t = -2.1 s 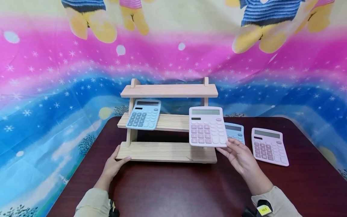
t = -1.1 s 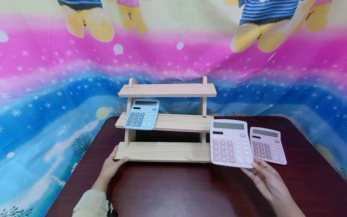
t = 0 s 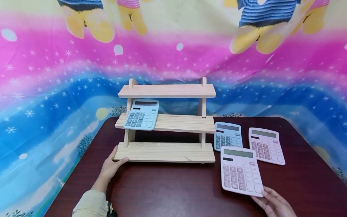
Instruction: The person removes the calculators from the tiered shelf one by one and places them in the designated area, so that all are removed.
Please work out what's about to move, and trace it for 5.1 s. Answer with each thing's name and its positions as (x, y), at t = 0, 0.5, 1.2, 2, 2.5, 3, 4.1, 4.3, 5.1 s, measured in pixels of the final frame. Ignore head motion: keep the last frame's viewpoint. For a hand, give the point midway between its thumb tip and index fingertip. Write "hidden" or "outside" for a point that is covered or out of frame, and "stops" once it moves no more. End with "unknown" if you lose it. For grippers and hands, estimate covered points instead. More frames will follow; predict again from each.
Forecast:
pink calculator: (241, 171) (239, 178) stops
right hand: (263, 190) (263, 196) (264, 198) unknown

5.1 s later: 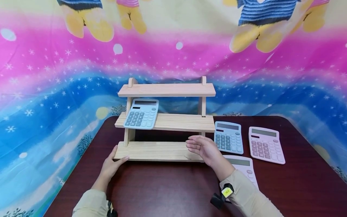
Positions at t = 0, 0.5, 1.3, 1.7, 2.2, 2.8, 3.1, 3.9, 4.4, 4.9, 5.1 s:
light blue calculator: (142, 114) (142, 114) (142, 114) (142, 114) (142, 114) (142, 114) (143, 114) (153, 120) (168, 125) (182, 132) (190, 134)
right hand: (192, 138) (179, 132) (161, 125) (154, 123) (153, 123) (151, 124) (152, 124) (167, 131) (184, 136) (199, 143) (208, 146)

